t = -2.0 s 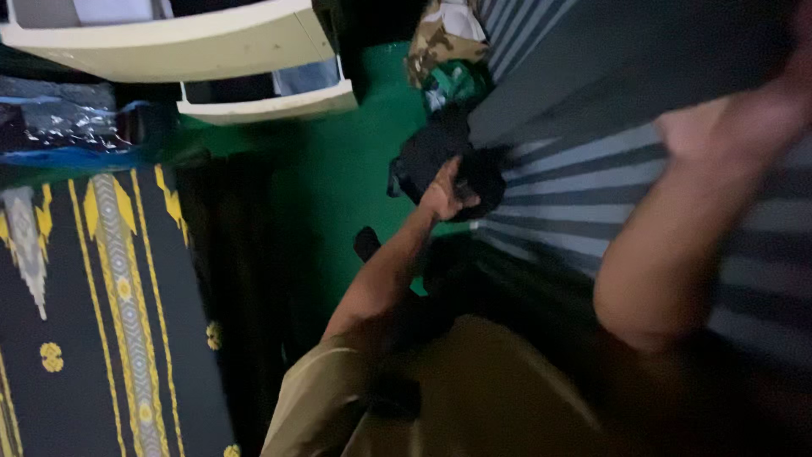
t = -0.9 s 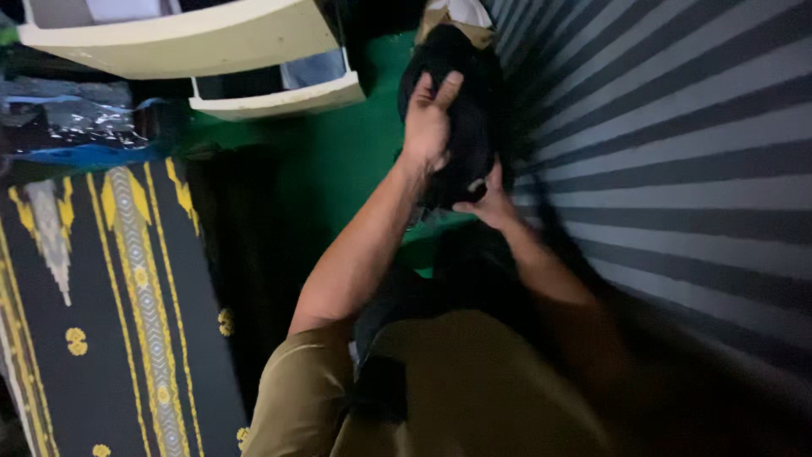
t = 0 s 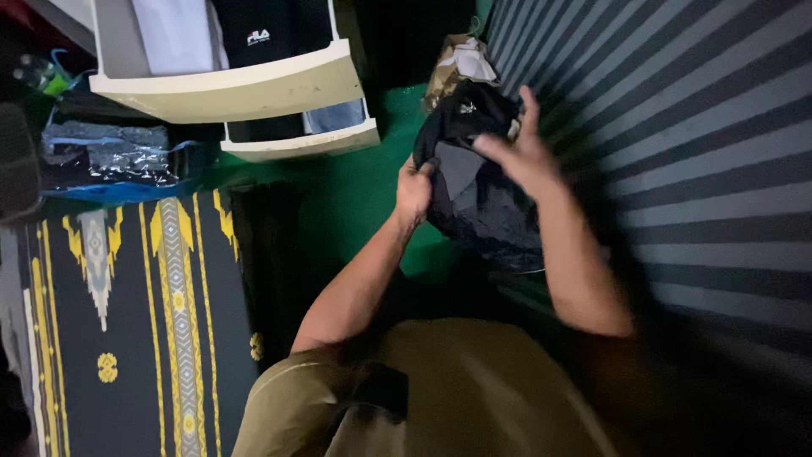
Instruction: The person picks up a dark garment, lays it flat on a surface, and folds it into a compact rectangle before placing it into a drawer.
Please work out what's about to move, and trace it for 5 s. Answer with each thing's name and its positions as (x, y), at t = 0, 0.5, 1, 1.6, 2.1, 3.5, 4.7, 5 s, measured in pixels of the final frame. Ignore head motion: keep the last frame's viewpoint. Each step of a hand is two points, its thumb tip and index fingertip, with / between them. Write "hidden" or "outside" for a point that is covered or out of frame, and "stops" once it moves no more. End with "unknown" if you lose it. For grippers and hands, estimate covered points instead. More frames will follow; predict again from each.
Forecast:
black shirt with white stripe: (480, 178) (477, 199) (584, 142) (555, 157) (537, 179) (372, 226) (80, 349) (118, 324)
left hand: (437, 164)/(440, 149) (424, 156)/(423, 151) (393, 212)/(384, 208) (366, 170)/(363, 171) (346, 185)/(349, 176) (289, 228)/(269, 201) outside/(1, 434) (135, 384)/(115, 391)
right hand: (486, 140)/(509, 104) (500, 159)/(513, 151) (643, 123)/(669, 103) (639, 97)/(666, 78) (631, 101)/(662, 82) (404, 199)/(393, 178) outside (242, 220)/(243, 211)

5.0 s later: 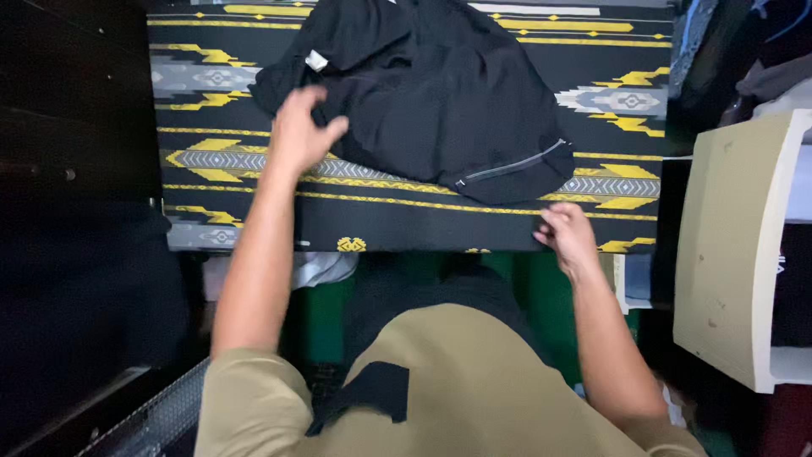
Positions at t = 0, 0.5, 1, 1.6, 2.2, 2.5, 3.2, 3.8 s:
black shirt with white stripe: (425, 102) (443, 98) (448, 112) (426, 124) (383, 117) (434, 104) (467, 102) (489, 83)
left hand: (342, 120)/(320, 92) (377, 148)/(346, 105) (235, 48)/(223, 52) (320, 164)/(284, 149) (114, 95)/(123, 110) (276, 123)/(249, 112) (369, 142)/(368, 139) (453, 177)/(422, 113)
right hand: (545, 212)/(549, 209) (550, 169)/(588, 129) (701, 91)/(660, 83) (580, 135)/(612, 117) (639, 75)/(628, 60) (603, 67)/(626, 31) (418, 201)/(421, 169) (518, 86)/(465, 81)

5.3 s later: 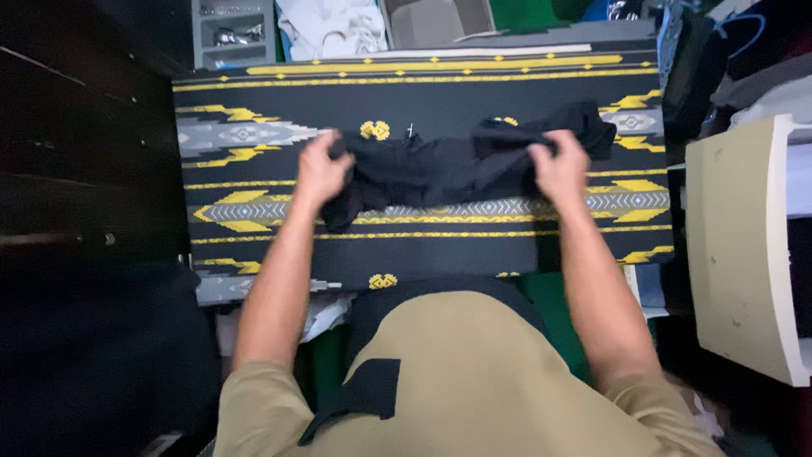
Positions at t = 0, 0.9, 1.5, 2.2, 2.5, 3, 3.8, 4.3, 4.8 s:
black shirt with white stripe: (457, 168) (446, 123) (408, 158) (391, 157) (412, 134) (400, 189) (402, 151) (412, 175) (412, 179)
left hand: (354, 155)/(342, 131) (428, 195)/(420, 187) (287, 290)/(269, 279) (343, 211)/(330, 187) (336, 250)/(321, 200) (344, 303)/(337, 265) (399, 250)/(394, 212) (340, 289)/(334, 280) (354, 206)/(354, 194)
right hand: (533, 147)/(546, 135) (430, 249)/(420, 235) (482, 132)/(488, 113) (493, 105)/(467, 106) (509, 121)/(507, 86) (489, 221)/(510, 216) (392, 195)/(381, 167) (490, 109)/(495, 99) (426, 228)/(412, 193)

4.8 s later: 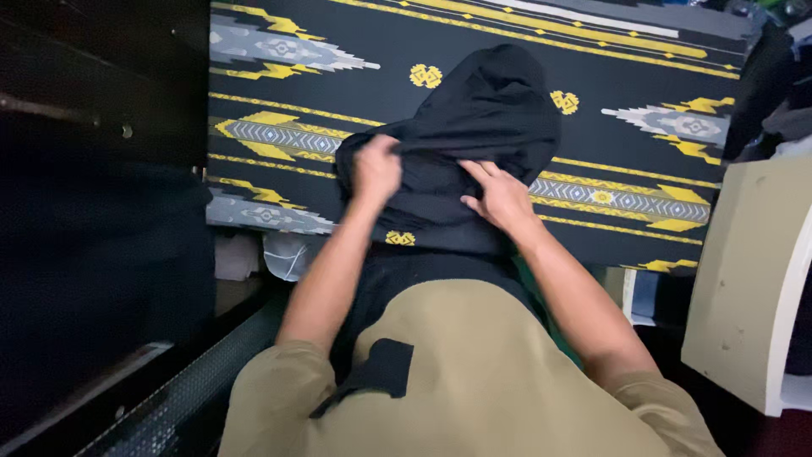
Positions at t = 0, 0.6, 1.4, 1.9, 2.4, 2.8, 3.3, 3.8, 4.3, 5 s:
black shirt with white stripe: (463, 146) (466, 136) (466, 143) (461, 155) (474, 147) (487, 136) (479, 131) (480, 144) (513, 155) (492, 150)
left hand: (392, 157)/(395, 144) (438, 192)/(441, 177) (429, 117)/(431, 104) (388, 120)/(377, 108) (421, 128)/(423, 103) (456, 114)/(441, 134) (476, 144)/(465, 128) (467, 133)/(453, 122) (427, 101)/(430, 97) (522, 181)/(532, 136)
right hand: (463, 202)/(461, 161) (470, 168)/(462, 134) (472, 181)/(479, 150) (540, 158)/(561, 115) (463, 210)/(456, 202) (451, 184)/(445, 164) (460, 184)/(461, 178) (468, 208)/(475, 201) (644, 217)/(639, 208) (580, 183)/(614, 166)

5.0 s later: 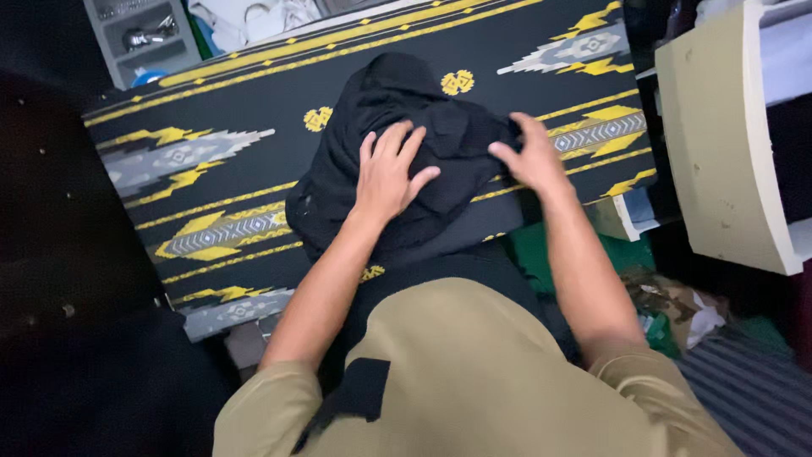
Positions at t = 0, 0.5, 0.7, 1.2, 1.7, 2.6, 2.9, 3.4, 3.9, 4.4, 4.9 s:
black shirt with white stripe: (400, 159) (418, 161) (442, 159) (430, 154) (427, 160) (443, 167) (428, 147) (440, 157) (416, 139) (437, 146) (431, 137)
left hand: (432, 173)/(418, 132) (379, 148)/(377, 139) (379, 132)/(372, 113) (395, 179)/(392, 161) (383, 203)/(373, 200) (369, 110)/(353, 101) (429, 171)/(424, 159) (424, 106)/(420, 126) (486, 156)/(473, 152) (423, 112)/(410, 123) (500, 160)/(486, 119)
right hand: (497, 145)/(517, 116) (596, 151)/(597, 148) (665, 101)/(671, 99) (456, 165)/(450, 128) (563, 173)/(574, 172) (612, 106)/(603, 113) (528, 151)/(533, 152) (466, 220)/(457, 214) (429, 167)/(423, 159) (500, 174)/(507, 174) (512, 94)/(507, 81)

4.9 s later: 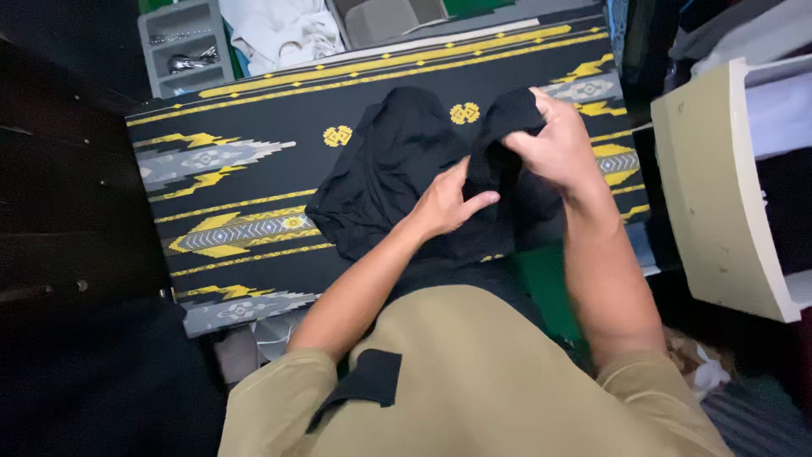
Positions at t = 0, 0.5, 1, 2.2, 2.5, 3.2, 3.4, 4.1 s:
black shirt with white stripe: (431, 171) (438, 180) (433, 180) (415, 177) (415, 183) (423, 190) (417, 190) (418, 195)
left hand: (494, 198)/(484, 159) (388, 191)/(377, 192) (390, 162)/(385, 142) (376, 177)/(374, 160) (379, 202)/(383, 193) (423, 223)/(416, 211) (410, 220)/(406, 217) (360, 259)/(376, 239)
right hand: (507, 139)/(503, 127) (565, 156)/(554, 133) (501, 157)/(503, 135) (481, 169)/(492, 133) (524, 167)/(525, 165) (466, 234)/(465, 217) (483, 230)/(490, 224) (491, 265)/(484, 242)

